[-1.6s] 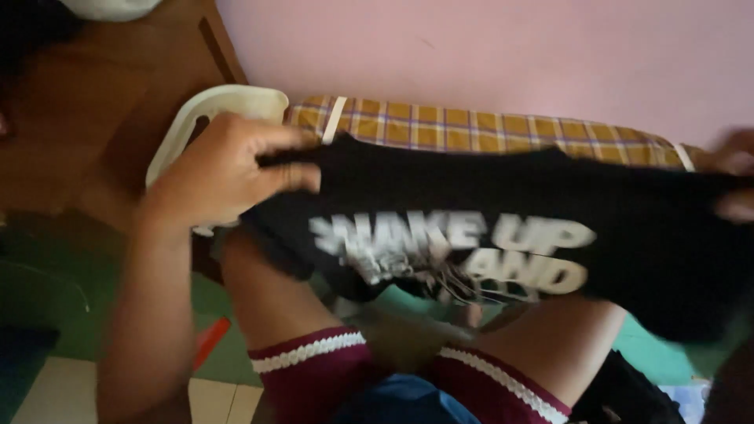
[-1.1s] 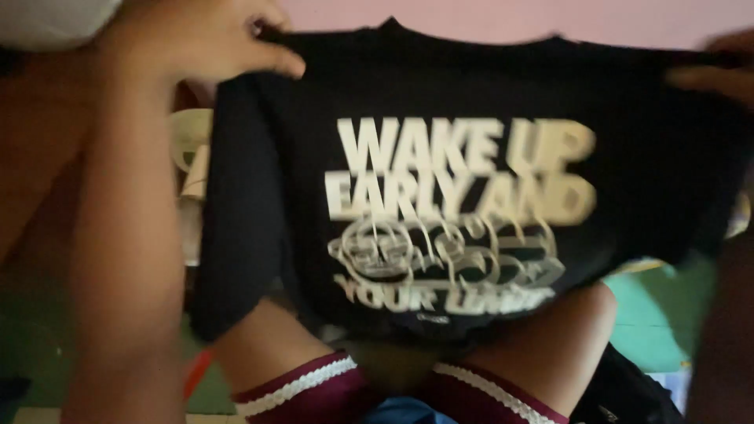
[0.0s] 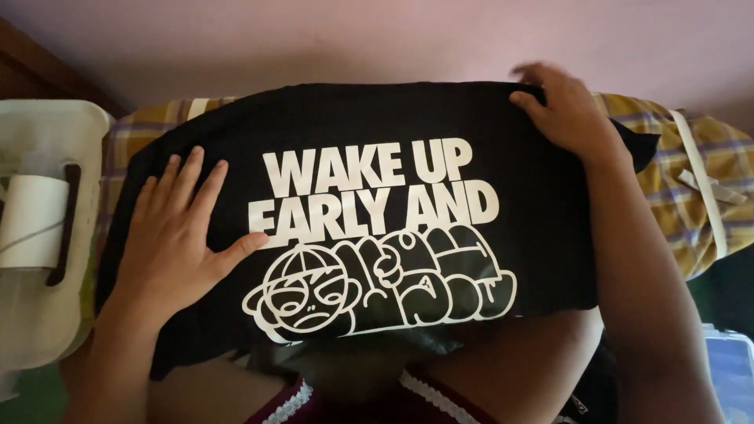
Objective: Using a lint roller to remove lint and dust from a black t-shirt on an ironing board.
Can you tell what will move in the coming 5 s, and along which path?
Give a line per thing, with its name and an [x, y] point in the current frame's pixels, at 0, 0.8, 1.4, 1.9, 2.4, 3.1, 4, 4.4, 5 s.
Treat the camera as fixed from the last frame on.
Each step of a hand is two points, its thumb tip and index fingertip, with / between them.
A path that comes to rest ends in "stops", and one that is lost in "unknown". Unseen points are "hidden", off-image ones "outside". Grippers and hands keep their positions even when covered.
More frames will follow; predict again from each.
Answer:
white lint roller: [31, 224] [31, 224] [31, 224] [72, 193] [50, 162] [413, 34] [464, 121] [465, 95] [463, 123]
left hand: [262, 240]/[222, 163] [263, 237]/[223, 166] [126, 237]/[122, 220] [41, 274]/outside [22, 277]/outside [429, 141]/[407, 71] [234, 114]/[181, 145] stops
right hand: [516, 96]/[517, 71] [453, 125]/[461, 89] [460, 112]/[466, 90] [467, 103]/[474, 88] [477, 105]/[486, 76] [425, 153]/[396, 126] [510, 138]/[508, 131] [514, 117]/[516, 102] [516, 139]/[507, 119]

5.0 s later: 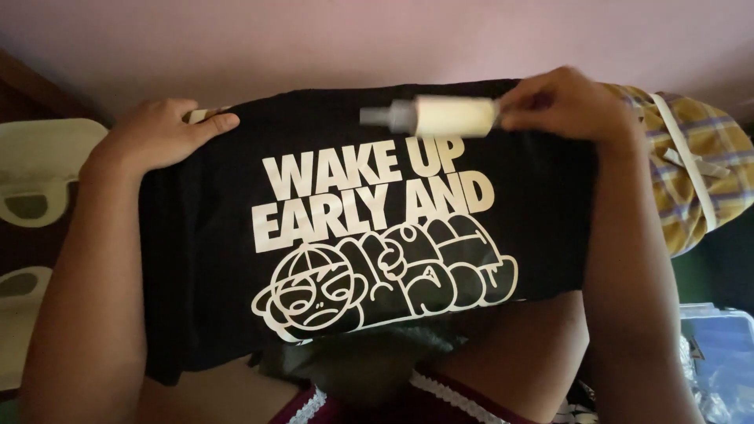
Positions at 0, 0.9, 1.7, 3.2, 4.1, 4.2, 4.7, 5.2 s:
white lint roller: [455, 117] [442, 119] [496, 77] [483, 117] [551, 24] [535, 21] [489, 29] [569, 46]
left hand: [238, 118]/[184, 148] [238, 118]/[186, 147] [239, 118]/[184, 144] [241, 117]/[186, 143] [393, 167]/[400, 135] [438, 191]/[450, 138] [449, 186]/[447, 127] [451, 138]/[434, 99]
right hand: [506, 124]/[496, 107] [495, 117]/[493, 102] [529, 108]/[527, 92] [535, 120]/[530, 105] [556, 52]/[566, 32] [543, 48]/[554, 37] [524, 62]/[526, 45] [580, 68]/[585, 73]

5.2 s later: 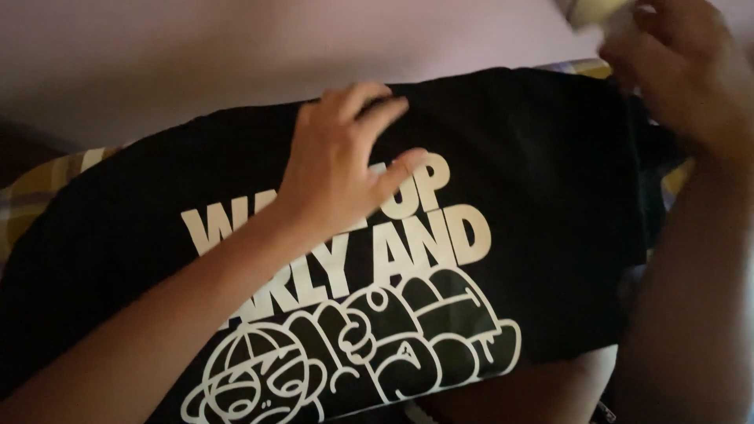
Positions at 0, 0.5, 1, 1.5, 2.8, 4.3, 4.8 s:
black printed t-shirt: [349, 292] [344, 291] [346, 292] [350, 291] [350, 293] [339, 283] [334, 288]
white lint roller: [595, 9] [461, 25] [467, 27] [456, 26] [430, 29] outside [505, 136]
left hand: [426, 160]/[402, 103] [421, 137]/[414, 141] [418, 143]/[413, 142] [434, 145]/[421, 154] [422, 143]/[419, 158] [439, 244]/[451, 167] [381, 231]/[391, 98]
right hand: [610, 42]/[616, 46] [450, 128]/[475, 103] [441, 134]/[473, 125] [426, 135]/[443, 130] [426, 137]/[434, 132] [594, 40]/[623, 31] [591, 138]/[563, 117]

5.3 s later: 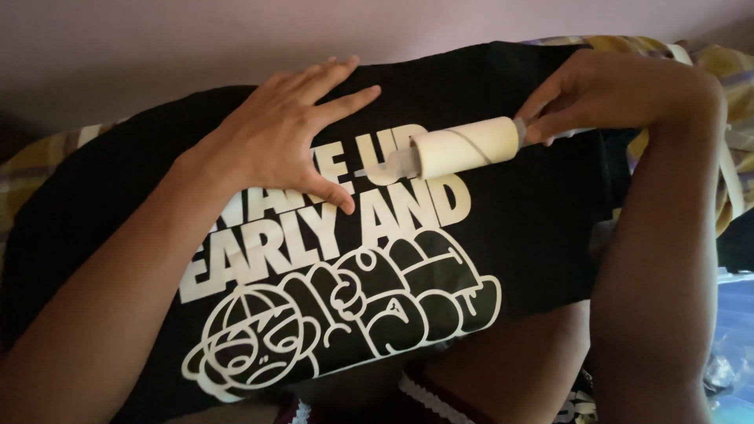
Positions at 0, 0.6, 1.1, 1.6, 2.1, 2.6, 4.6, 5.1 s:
black printed t-shirt: [332, 259] [332, 259] [332, 259] [332, 259] [332, 259] [332, 259] [370, 241] [372, 233]
white lint roller: [467, 147] [546, 89] [519, 131] [561, 67] hidden hidden hidden hidden
left hand: [349, 215]/[376, 87] [347, 212]/[372, 88] [350, 212]/[371, 88] [358, 149]/[366, 86] [260, 221]/[238, 96] [290, 248]/[250, 95] [118, 217]/[78, 190] [55, 154]/[48, 154]
right hand: [533, 137]/[520, 133] [605, 97]/[576, 75] [575, 124]/[573, 128] [598, 78]/[589, 79] unknown

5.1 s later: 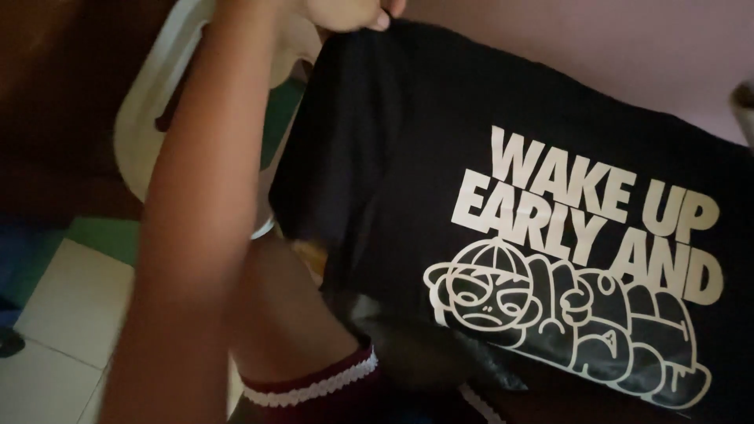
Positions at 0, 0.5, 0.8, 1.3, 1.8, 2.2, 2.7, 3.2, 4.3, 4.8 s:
black printed t-shirt: [582, 261] [575, 274] [575, 274] [575, 274] [575, 274] [575, 274] [575, 274] [575, 274] [555, 237] [553, 284]
white lint roller: hidden [731, 82] [414, 216] [431, 163] [481, 60] [484, 120] [440, 155] [500, 31] outside outside
left hand: [401, 50]/[389, 46] [377, 265]/[363, 158] [331, 243]/[294, 140] [374, 270]/[281, 159] [365, 272]/[303, 171] [370, 272]/[316, 171] [373, 285]/[302, 171] [367, 276]/[301, 169] [398, 80]/[383, 24] [374, 30]/[370, 13]

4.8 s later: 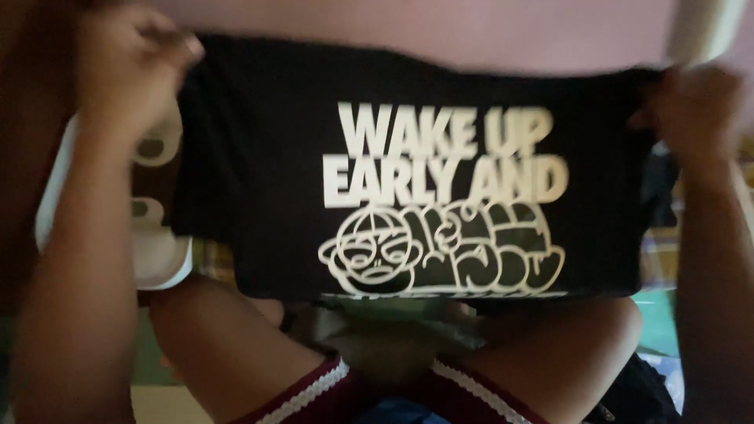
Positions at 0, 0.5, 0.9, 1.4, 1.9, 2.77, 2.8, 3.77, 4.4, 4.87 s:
black printed t-shirt: [444, 204] [428, 154] [434, 185] [444, 241] [430, 261] stops
white lint roller: [705, 26] [689, 61] [672, 98] [663, 257] outside [307, 320] [315, 317] [642, 321] [348, 309] [567, 290]
left hand: [197, 45]/[185, 33] [238, 69]/[244, 69] [265, 179]/[231, 153] [253, 328]/[227, 338] [233, 343]/[220, 337] [250, 335]/[256, 291] [251, 337]/[256, 292] [249, 332]/[257, 298] [246, 342]/[258, 298] [252, 338]/[255, 313]
right hand: [646, 107]/[661, 107] [627, 74]/[627, 72] [653, 125]/[674, 124] [631, 304]/[671, 317] [687, 343]/[700, 356] [324, 380]/[311, 392] [331, 379]/[319, 391] [543, 368]/[553, 367] [367, 376]/[351, 375] [546, 348]/[531, 348]

